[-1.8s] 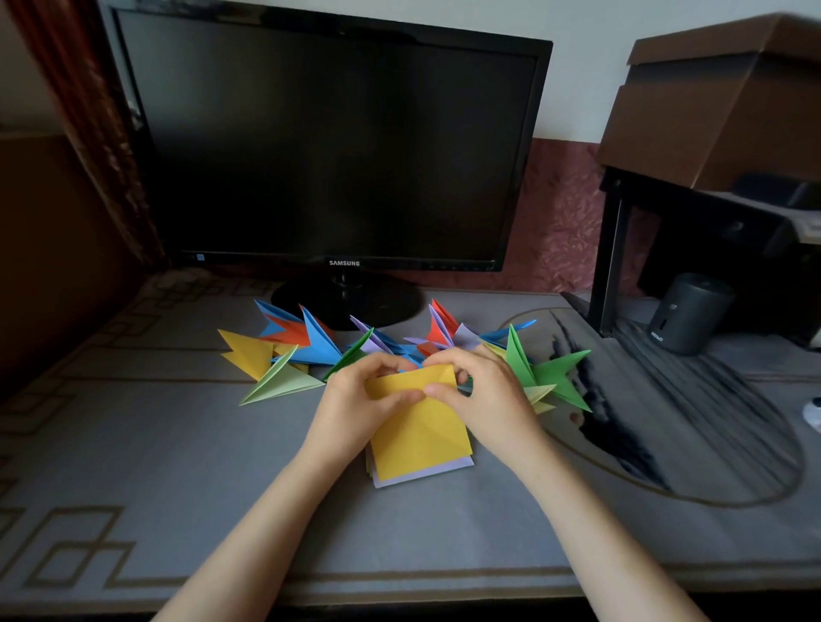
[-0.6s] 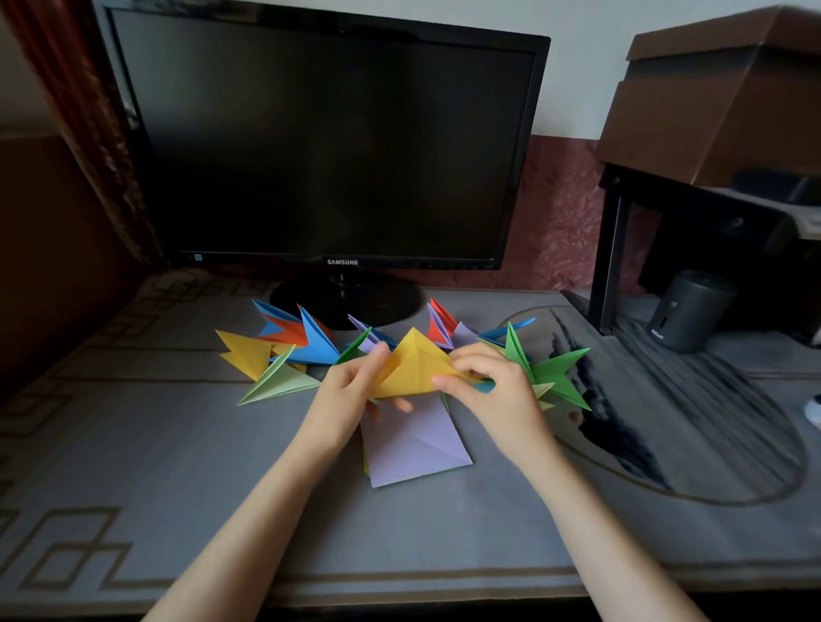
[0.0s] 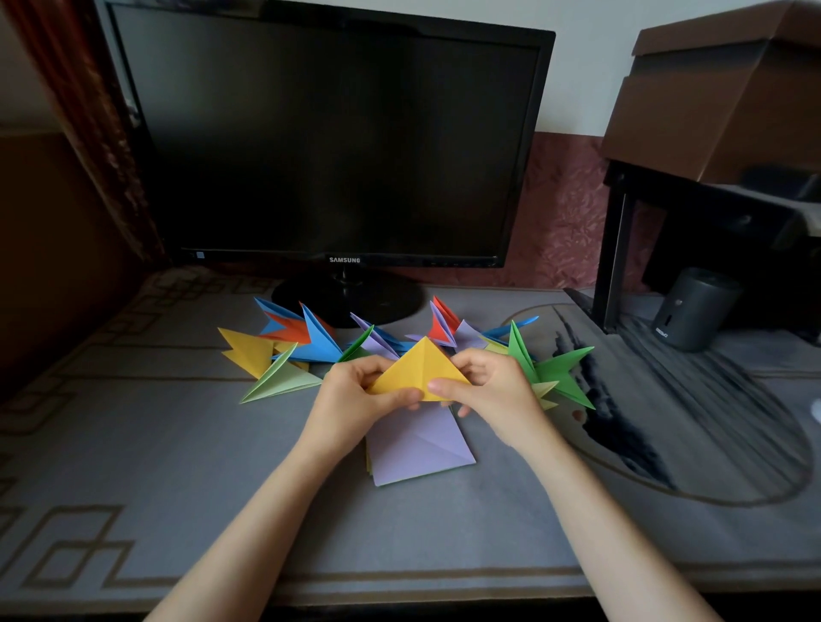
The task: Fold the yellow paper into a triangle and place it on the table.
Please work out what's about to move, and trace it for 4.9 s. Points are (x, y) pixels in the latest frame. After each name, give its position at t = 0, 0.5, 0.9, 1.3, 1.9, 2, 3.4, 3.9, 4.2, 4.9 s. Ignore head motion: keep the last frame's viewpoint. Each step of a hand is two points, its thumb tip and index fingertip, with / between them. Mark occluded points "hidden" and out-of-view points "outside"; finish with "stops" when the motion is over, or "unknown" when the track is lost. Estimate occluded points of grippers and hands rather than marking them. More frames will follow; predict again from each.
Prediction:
yellow paper sheet: (422, 373) (425, 373) (430, 375) (434, 380) (439, 355) (434, 353) (423, 359) (436, 384) (432, 379) (394, 376)
left hand: (424, 397)/(413, 384) (426, 401)/(414, 384) (405, 375)/(407, 335) (395, 366)/(402, 328) (383, 341)/(380, 315) (408, 367)/(395, 334) (407, 364)/(418, 369) (419, 377)/(426, 381) (420, 369)/(424, 362) (403, 362)/(402, 355)
right hand: (429, 385)/(438, 378) (422, 409)/(429, 385) (442, 412)/(436, 387) (449, 429)/(427, 383) (437, 380)/(433, 372) (430, 378)/(425, 368) (420, 376)/(428, 351) (435, 347)/(429, 347) (433, 342)/(429, 342) (418, 358)/(416, 352)

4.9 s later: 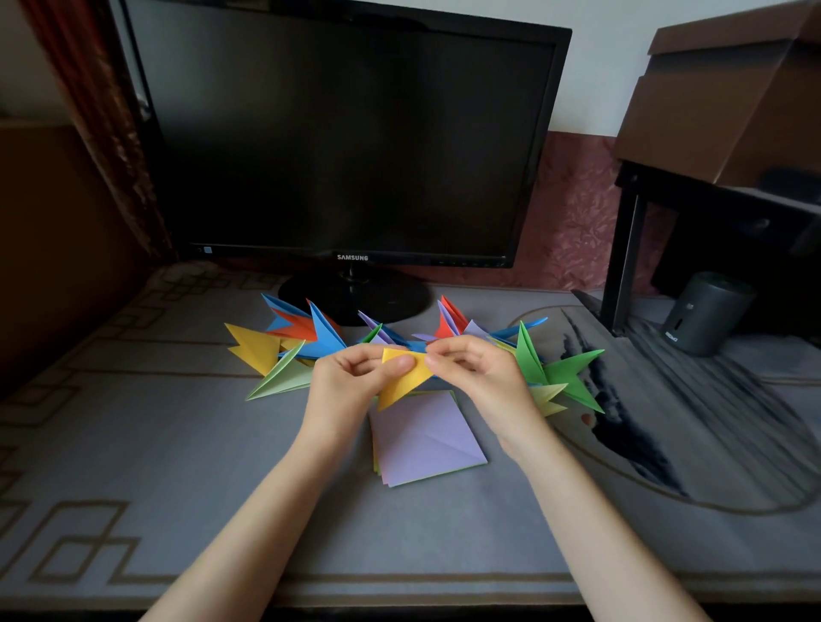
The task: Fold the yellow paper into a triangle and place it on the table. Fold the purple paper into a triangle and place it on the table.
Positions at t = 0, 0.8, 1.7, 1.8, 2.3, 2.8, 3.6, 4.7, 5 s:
yellow paper sheet: (403, 376) (418, 382) (431, 375) (433, 373) (433, 371) (438, 368) (313, 393) (278, 416) (278, 416)
purple paper sheet: (426, 437) (426, 437) (426, 437) (426, 437) (426, 437) (426, 437) (418, 437) (431, 436) (426, 416)
left hand: (412, 362)/(411, 354) (404, 356)/(413, 370) (414, 384)/(421, 361) (412, 389)/(421, 359) (408, 386)/(405, 373) (405, 379)/(407, 361) (295, 384)/(288, 383) (404, 418)/(404, 377) (399, 405)/(389, 359)
right hand: (426, 358)/(425, 352) (417, 369)/(418, 368) (439, 367)/(438, 365) (441, 367)/(439, 365) (443, 365)/(442, 365) (451, 362)/(450, 365) (412, 405)/(420, 378) (429, 393)/(438, 392) (440, 370)/(436, 374)

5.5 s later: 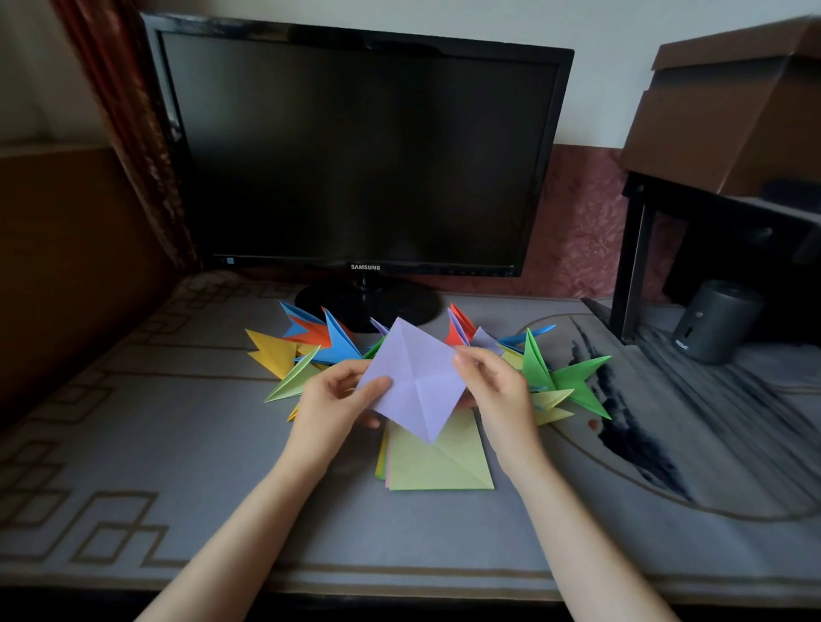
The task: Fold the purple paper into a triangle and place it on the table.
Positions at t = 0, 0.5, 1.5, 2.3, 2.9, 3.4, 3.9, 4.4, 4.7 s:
left hand: (387, 378)/(390, 369) (372, 371)/(383, 366) (399, 390)/(394, 372) (402, 396)/(390, 382) (362, 360)/(387, 377) (393, 392)/(383, 390) (390, 391)/(395, 383) (390, 391)/(394, 376) (384, 375)/(401, 378)
right hand: (454, 356)/(445, 352) (417, 411)/(406, 393) (428, 381)/(435, 381) (417, 387)/(422, 386) (408, 408)/(411, 385) (402, 426)/(398, 374) (464, 402)/(418, 363) (418, 404)/(406, 394) (417, 389)/(423, 400)

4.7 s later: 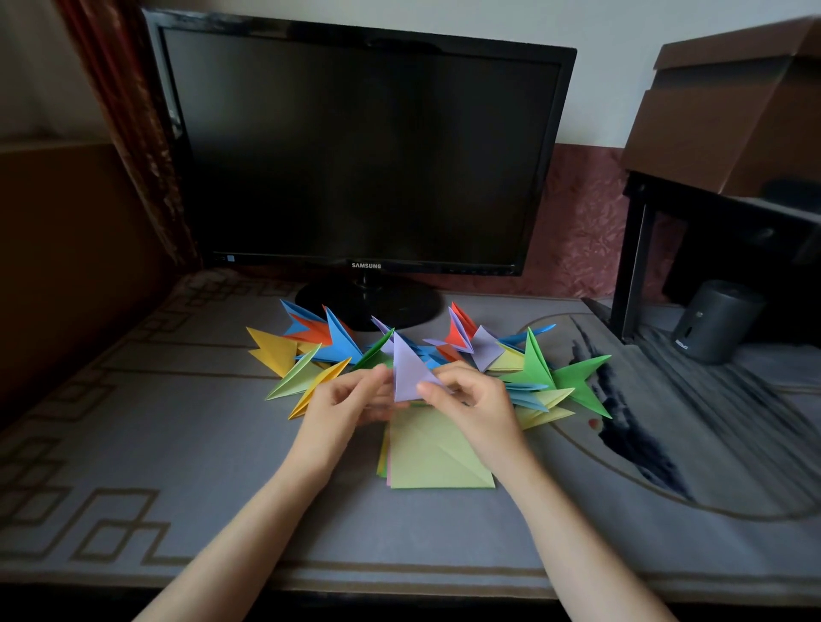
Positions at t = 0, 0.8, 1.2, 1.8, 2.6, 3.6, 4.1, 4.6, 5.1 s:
purple paper sheet: (410, 373) (419, 390) (406, 394) (399, 405) (397, 398) (403, 391) (409, 382) (415, 378) (402, 391)
left hand: (385, 373)/(403, 376) (407, 399)/(405, 399) (388, 382)/(402, 382) (398, 385)/(394, 374) (399, 385)/(401, 384) (398, 388)/(403, 376) (400, 394)/(406, 388) (393, 395)/(400, 387) (392, 382)/(396, 375)
right hand: (419, 388)/(424, 399) (421, 384)/(423, 385) (409, 397)/(413, 400) (416, 396)/(416, 388) (412, 391)/(416, 388) (422, 386)/(428, 386) (427, 382)/(433, 383) (435, 378)/(440, 379) (423, 386)/(429, 388)

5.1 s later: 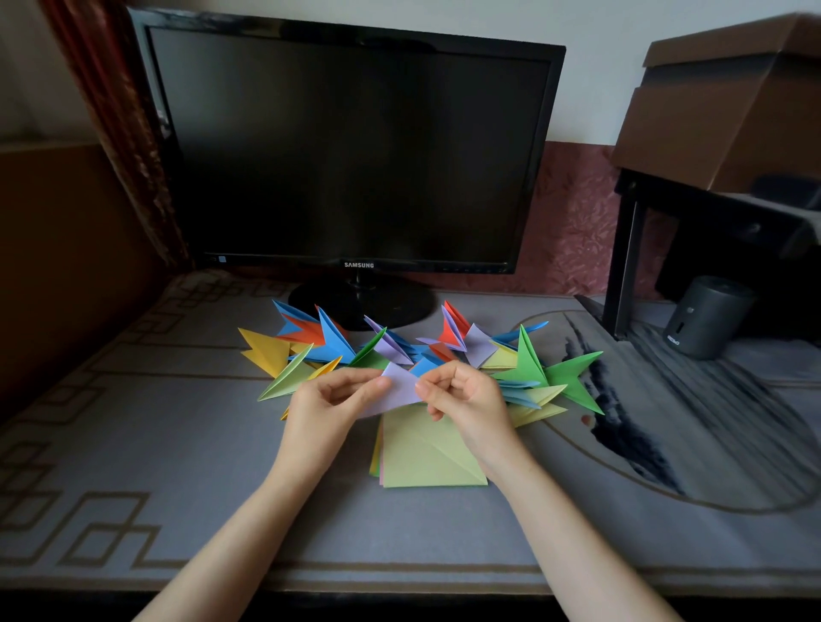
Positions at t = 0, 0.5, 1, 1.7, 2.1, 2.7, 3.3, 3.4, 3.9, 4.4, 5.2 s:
yellow paper sheet: (319, 373) (319, 373) (319, 373) (306, 381) (283, 382) stops
purple paper sheet: (394, 390) (388, 395) (341, 395) (345, 399) (336, 389) stops
pale yellow-green paper sheet: (431, 446) (431, 446) (431, 446) (425, 442) (418, 429) (412, 416) (378, 384) (380, 384) (402, 382) stops
left hand: (384, 381)/(388, 374) (375, 381)/(381, 389) (322, 377)/(328, 379) (336, 374)/(336, 375) (380, 385)/(386, 380) (396, 398)/(389, 371) (349, 372)/(356, 370) (349, 371)/(356, 370) (375, 372)/(387, 384) (391, 400)/(388, 390) (389, 405)/(380, 388)
right hand: (415, 385)/(421, 386) (413, 392)/(414, 393) (419, 391)/(419, 399) (405, 414)/(410, 395) (423, 387)/(434, 385) (425, 371)/(423, 374) (386, 455)/(374, 387) (395, 446)/(375, 391) (410, 391)/(421, 380) (411, 393)/(421, 370) (397, 416)/(403, 394)

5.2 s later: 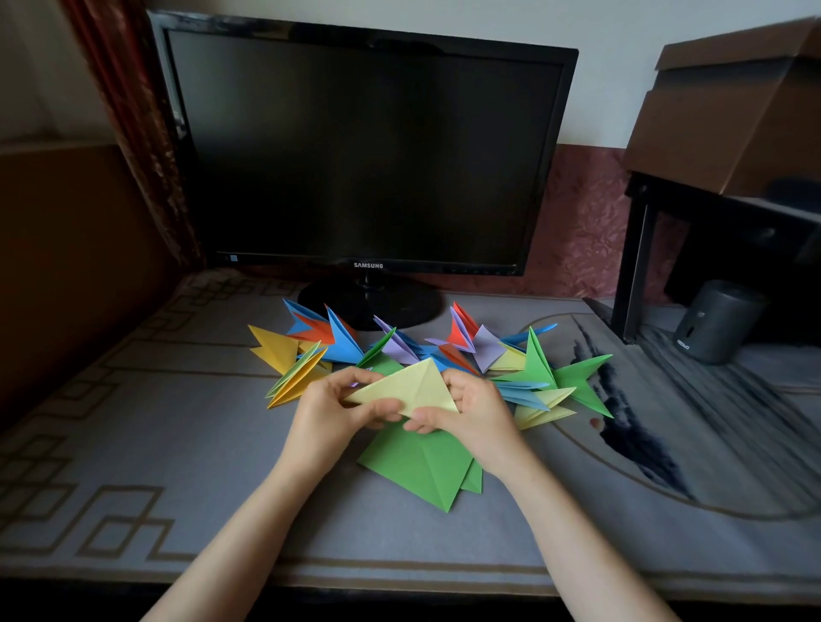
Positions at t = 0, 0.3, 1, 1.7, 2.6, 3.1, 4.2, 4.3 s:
pale yellow-green paper sheet: (414, 387) (414, 384) (397, 369) (401, 388) (416, 385) (410, 420) (405, 394) (406, 394)
left hand: (399, 405)/(390, 388) (363, 368)/(383, 357) (387, 388)/(365, 355) (387, 386)/(389, 371) (399, 391)/(405, 388) (401, 396)/(411, 395) (392, 397)/(390, 394) (392, 395)/(391, 393)
right hand: (407, 416)/(413, 394) (411, 416)/(410, 386) (403, 419)/(404, 387) (426, 403)/(404, 381) (413, 398)/(422, 390) (410, 396)/(412, 382) (422, 395)/(425, 389) (422, 394)/(425, 389)

